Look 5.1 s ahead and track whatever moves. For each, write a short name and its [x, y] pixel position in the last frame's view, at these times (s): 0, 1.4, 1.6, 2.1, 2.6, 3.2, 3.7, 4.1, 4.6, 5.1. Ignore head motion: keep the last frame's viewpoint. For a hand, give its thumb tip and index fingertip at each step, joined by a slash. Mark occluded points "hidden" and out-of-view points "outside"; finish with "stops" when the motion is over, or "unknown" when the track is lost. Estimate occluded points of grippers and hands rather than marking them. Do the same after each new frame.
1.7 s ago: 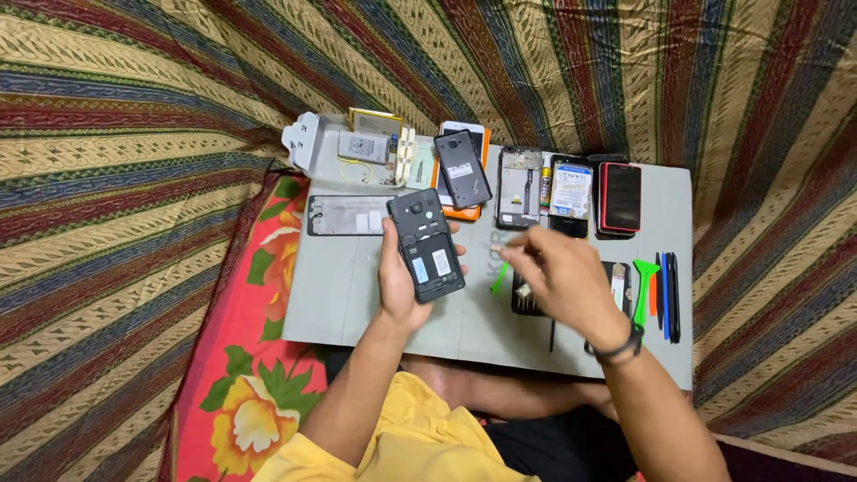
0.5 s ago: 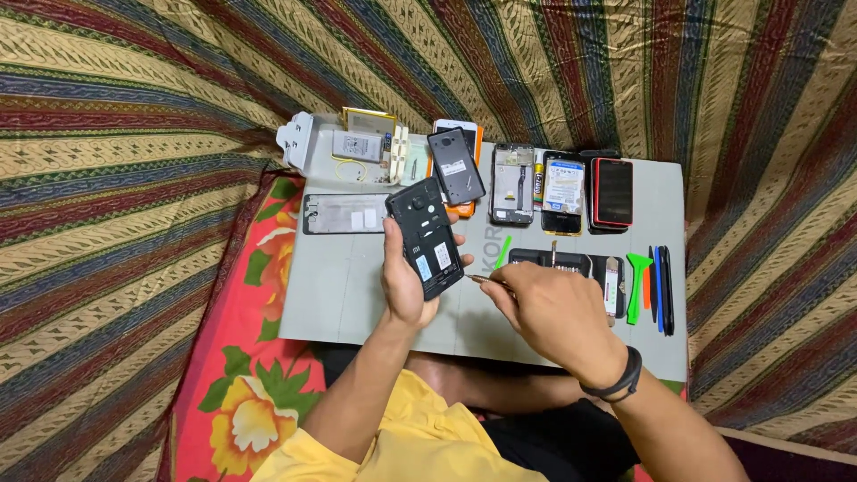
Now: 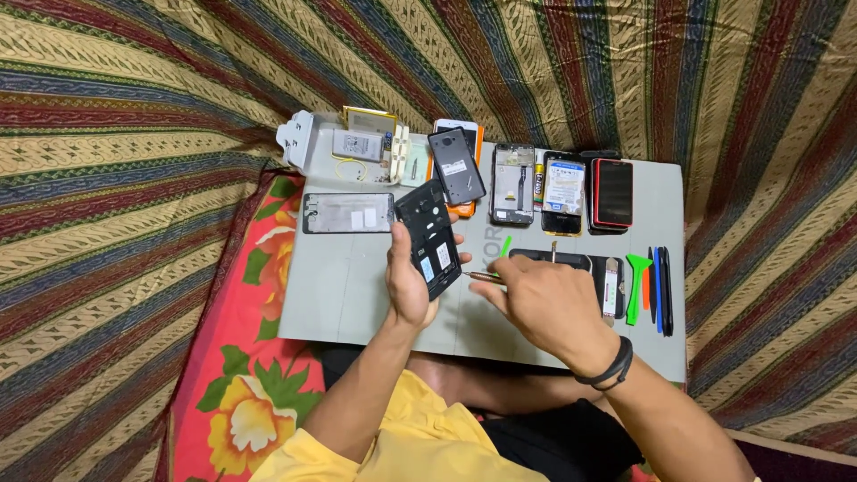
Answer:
black smartphone with exposed battery bay: [428, 240] [434, 240] [434, 240] [436, 240] [405, 239] [378, 270] [381, 275] [400, 245] [424, 224] [424, 225]
small metal precision screwdriver: [490, 278] [482, 273] [479, 272] [485, 274] [489, 254] [491, 237] [493, 224] [495, 212] [470, 295] [465, 294]
left hand: [389, 221]/[436, 209] [409, 230]/[445, 213] [410, 230]/[444, 213] [414, 230]/[448, 216] [378, 228]/[415, 214] [350, 257]/[386, 248] [352, 262]/[387, 252] [358, 230]/[397, 213] [371, 201]/[436, 188] [374, 205]/[435, 190]
right hand: [480, 284]/[501, 277] [477, 277]/[481, 270] [480, 268]/[486, 274] [474, 276]/[480, 269] [479, 255]/[479, 234] [467, 214]/[468, 211] [465, 190]/[467, 178] [498, 220]/[490, 209] [478, 297]/[471, 291] [471, 294]/[469, 292]

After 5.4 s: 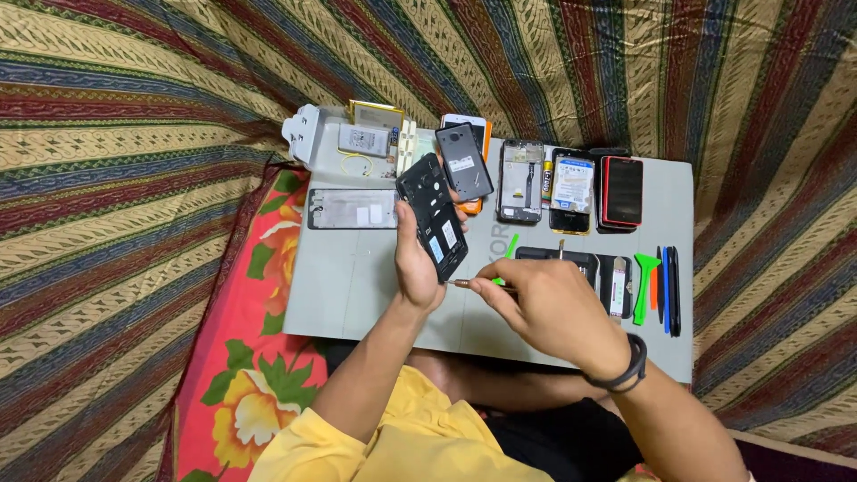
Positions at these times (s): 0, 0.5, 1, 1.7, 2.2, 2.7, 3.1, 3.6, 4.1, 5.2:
black smartphone with exposed battery bay: [434, 217] [434, 218] [437, 223] [438, 224] [437, 224] [435, 223] [436, 222] [437, 221] [434, 222] [386, 248]
left hand: [390, 200]/[442, 188] [392, 201]/[443, 195] [398, 207]/[448, 199] [406, 212]/[451, 205] [407, 209]/[449, 203] [408, 211]/[448, 202] [410, 211]/[444, 198] [414, 208]/[446, 201] [410, 205]/[440, 200] [357, 229]/[386, 224]
right hand: [481, 285]/[484, 287] [478, 285]/[487, 283] [473, 301]/[483, 276] [476, 300]/[484, 285] [472, 295]/[483, 283] [469, 293]/[480, 275] [465, 299]/[474, 273] [467, 290]/[474, 277] [466, 287]/[468, 279] [472, 187]/[472, 187]

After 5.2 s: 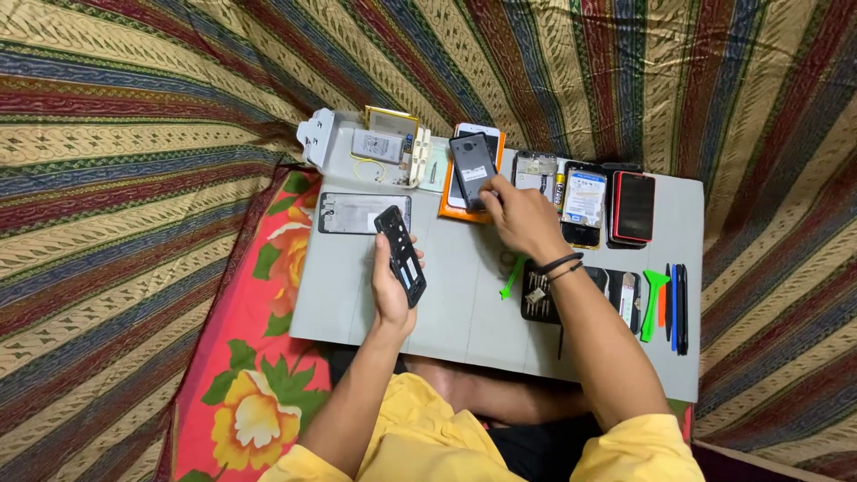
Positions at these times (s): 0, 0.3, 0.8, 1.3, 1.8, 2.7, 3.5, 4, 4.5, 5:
black smartphone with exposed battery bay: [400, 254] [404, 259] [448, 249] [459, 251] [473, 268] [487, 283] [496, 284] [496, 284] [495, 283] [502, 289]
small metal precision screwdriver: hidden hidden [525, 282] [539, 303] [543, 321] [544, 346] [551, 350] [551, 350] [546, 343] [542, 335]
left hand: [373, 235]/[401, 231] [378, 239]/[408, 236] [399, 219]/[453, 216] [412, 219]/[472, 215] [425, 227]/[497, 235] [449, 250]/[505, 247] [458, 249]/[514, 248] [458, 252]/[517, 249] [462, 255]/[513, 249] [482, 272]/[520, 270]
right hand: [488, 197]/[488, 197] [488, 191]/[482, 180] [509, 286]/[501, 279] [503, 301]/[504, 294] [509, 314]/[512, 310] [512, 339]/[519, 332] [520, 340]/[526, 333] [518, 340]/[524, 334] [516, 337]/[519, 329] [520, 332]/[517, 328]

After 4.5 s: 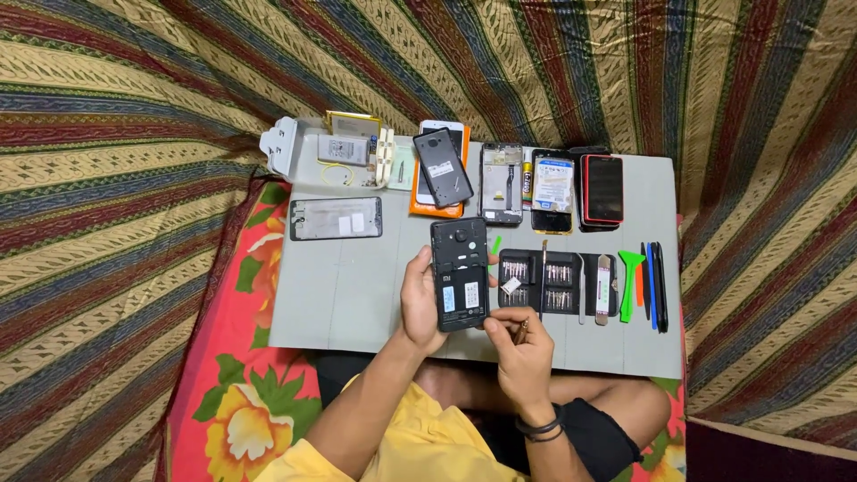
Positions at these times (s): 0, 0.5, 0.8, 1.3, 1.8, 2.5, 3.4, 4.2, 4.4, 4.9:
black smartphone with exposed battery bay: [459, 274] [468, 280] [473, 281] [476, 284] [449, 256] [451, 254] [444, 251] [439, 269] [441, 273] [450, 273]
small metal precision screwdriver: [520, 329] [515, 322] [517, 322] [519, 323] [506, 323] [482, 319] [475, 321] [476, 322] [476, 323] [483, 329]
left hand: [424, 249]/[475, 238] [446, 265]/[485, 259] [458, 269]/[489, 259] [467, 279]/[491, 254] [423, 242]/[444, 227] [409, 238]/[462, 234] [401, 240]/[440, 222] [425, 248]/[457, 229] [429, 250]/[463, 235] [432, 250]/[460, 260]
right hand: [490, 326]/[492, 318] [493, 321]/[490, 317] [495, 321]/[492, 317] [496, 320]/[492, 316] [509, 317]/[479, 318] [481, 329]/[476, 314] [477, 331]/[472, 318] [477, 331]/[471, 317] [475, 331]/[469, 318] [479, 337]/[480, 332]

